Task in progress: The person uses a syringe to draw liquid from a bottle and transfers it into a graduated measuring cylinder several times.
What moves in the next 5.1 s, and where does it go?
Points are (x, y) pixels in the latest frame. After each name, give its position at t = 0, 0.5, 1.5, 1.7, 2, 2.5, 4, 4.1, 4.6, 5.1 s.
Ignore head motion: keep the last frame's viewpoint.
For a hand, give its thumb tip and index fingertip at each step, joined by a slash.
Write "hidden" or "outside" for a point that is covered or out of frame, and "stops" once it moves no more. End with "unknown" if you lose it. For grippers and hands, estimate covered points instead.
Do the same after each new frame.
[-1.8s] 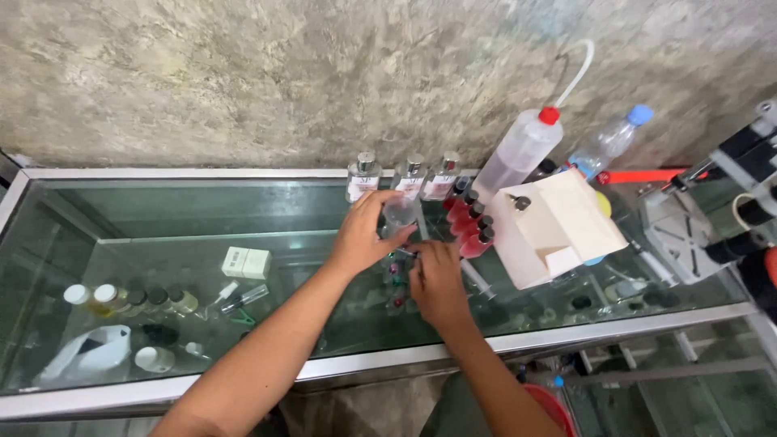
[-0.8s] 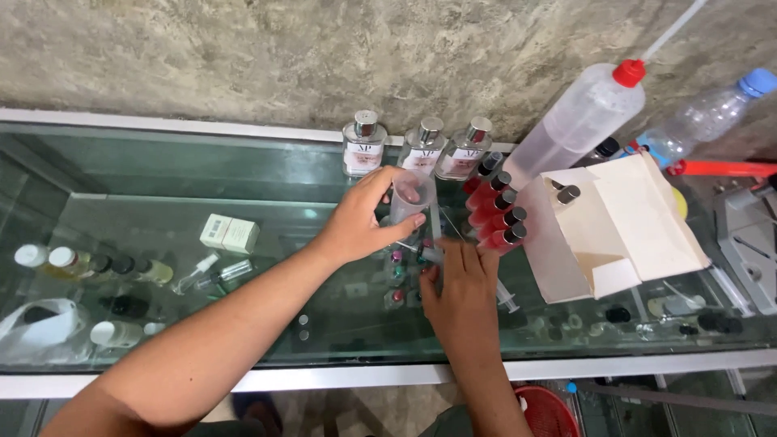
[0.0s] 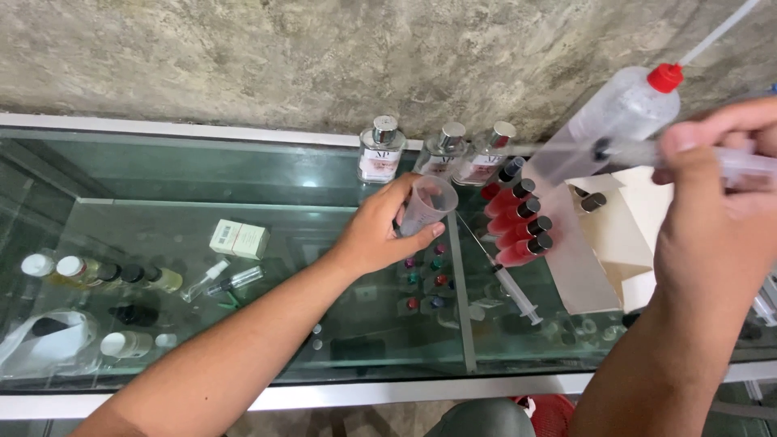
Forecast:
clear plastic graduated cylinder: (426, 208) (423, 215) (443, 223) stops
clear syringe with long needle: (686, 158) (479, 148) (523, 176) (528, 178) (536, 182) (515, 163) (536, 166) (535, 171) (541, 186) (528, 164)
left hand: (438, 227)/(436, 191) (437, 233)/(434, 195) (449, 256)/(454, 213) (449, 254)/(458, 212) (449, 255)/(458, 214) (450, 255)/(459, 213) (450, 258)/(458, 225) stops
right hand: (675, 133)/(685, 141) (483, 123)/(481, 107) (581, 151)/(537, 171) (606, 156)/(554, 186) (578, 151)/(557, 180) (552, 140)/(531, 132) (587, 144)/(561, 124) (595, 145)/(559, 132) (614, 161)/(565, 178) (569, 139)/(553, 136)

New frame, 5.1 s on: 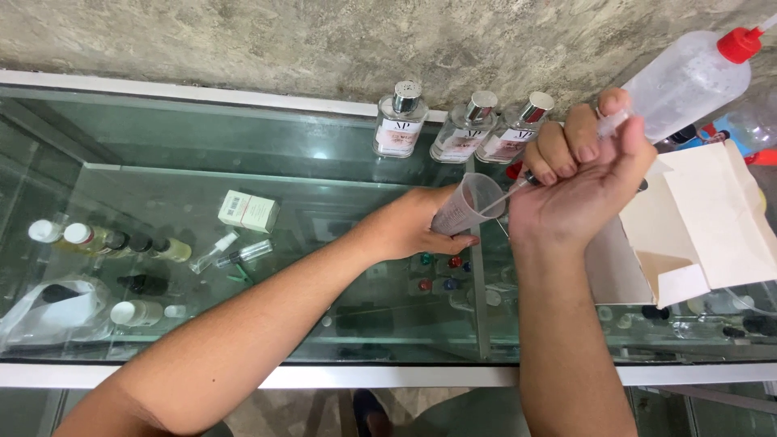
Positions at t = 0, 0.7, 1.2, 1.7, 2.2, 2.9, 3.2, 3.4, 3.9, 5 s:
clear syringe with long needle: (575, 147) (586, 165) (588, 172) (584, 142) (589, 164) (582, 156) (530, 160) (524, 159) (523, 154) (528, 147)
left hand: (474, 246)/(480, 211) (473, 247)/(480, 215) (472, 246)/(482, 208) (472, 246)/(470, 220) (471, 245)/(474, 218) (474, 235)/(462, 219) (466, 239)/(463, 216) (463, 273)/(456, 201) unknown
right hand: (630, 119)/(609, 115) (695, 134)/(607, 164) (654, 140)/(619, 175) (637, 115)/(615, 101) (706, 130)/(613, 176) (651, 140)/(607, 130) (550, 132)/(524, 121) (537, 132)/(509, 124) (540, 129)/(512, 119) (564, 121)/(521, 118)

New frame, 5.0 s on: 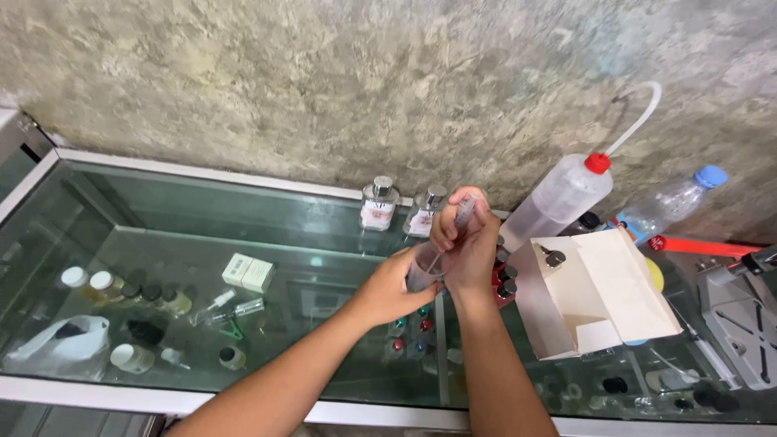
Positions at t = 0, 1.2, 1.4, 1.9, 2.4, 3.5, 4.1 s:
left hand: (441, 290)/(442, 260) (436, 297)/(431, 289) stops
right hand: (482, 202)/(456, 199) (482, 209)/(452, 227) (478, 209)/(452, 229) (479, 209)/(454, 228) (478, 207)/(454, 226) (474, 201)/(455, 223) (473, 195)/(452, 217)

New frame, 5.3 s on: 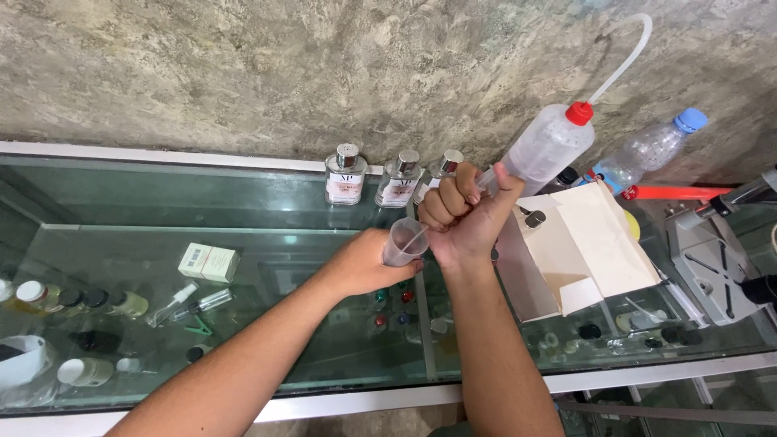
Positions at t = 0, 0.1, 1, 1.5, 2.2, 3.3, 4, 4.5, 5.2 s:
clear syringe with long needle: (467, 195) (466, 194) (452, 183) (453, 182) (453, 182) (455, 184) (471, 179) (476, 201) (459, 205)
left hand: (417, 269)/(413, 261) (417, 269)/(412, 261) (417, 270)/(410, 263) (416, 270)/(409, 263) (416, 271)/(411, 263) (417, 271)/(410, 263) (417, 267)/(409, 263) (415, 269)/(398, 261) (414, 272)/(395, 265)
right hand: (505, 164)/(475, 202) (494, 167)/(474, 202) (476, 169)/(459, 190) (477, 167)/(459, 189) (477, 167)/(459, 189) (480, 167)/(461, 190) (505, 158)/(465, 192) (505, 175)/(492, 206) (503, 183)/(477, 203)

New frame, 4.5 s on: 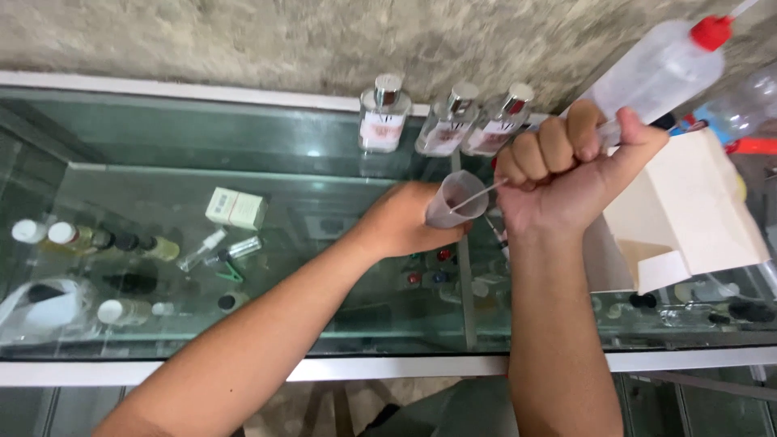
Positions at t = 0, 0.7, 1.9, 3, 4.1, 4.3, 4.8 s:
clear plastic graduated cylinder: (455, 202) (457, 202) (455, 201) (451, 210) hidden hidden (458, 235)
clear syringe with long needle: (565, 151) (544, 157) (542, 143) outside (495, 291) (506, 298) (535, 304)
left hand: (461, 228)/(442, 219) (460, 231)/(439, 223) (459, 231)/(441, 221) (456, 259)/(447, 162) (489, 202)/(526, 273) (512, 207)/(529, 274) (542, 289)/(586, 310)
right hand: (619, 115)/(584, 159) (628, 126)/(567, 154) (648, 119)/(559, 160) outside (503, 374)/(497, 379) (492, 386)/(504, 383) (529, 328)/(537, 330)

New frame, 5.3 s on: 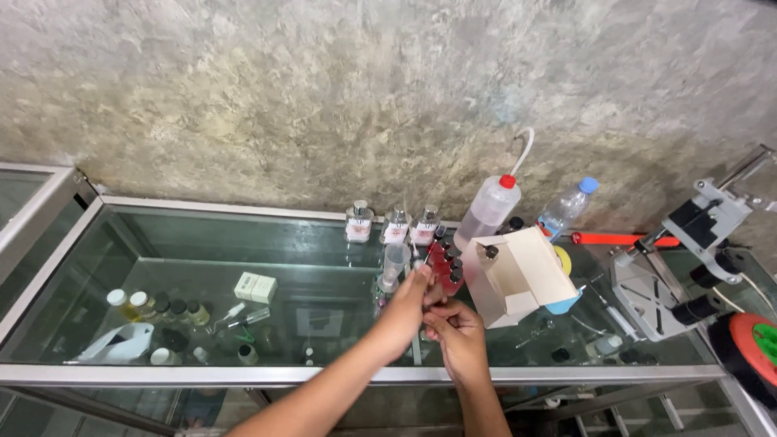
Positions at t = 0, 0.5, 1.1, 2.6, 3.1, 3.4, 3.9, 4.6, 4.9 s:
clear plastic graduated cylinder: (392, 267) (392, 267) (392, 267) (397, 253) stops
clear syringe with long needle: (425, 289) (438, 297) (472, 266) (420, 218) (420, 216) (426, 216) (434, 226) stops
left hand: (425, 265)/(435, 291) (409, 301)/(415, 286) (395, 288)/(381, 284) (396, 285)/(388, 268) (397, 291)/(401, 276) (398, 290)/(395, 269) (391, 287)/(400, 269) stops
right hand: (427, 318)/(435, 317) (442, 332)/(447, 331) (487, 293)/(485, 273) (436, 200)/(419, 197) (430, 202)/(419, 201) (436, 206)/(428, 202) (451, 212)/(433, 214) (446, 209)/(436, 206) (452, 216)/(437, 211)

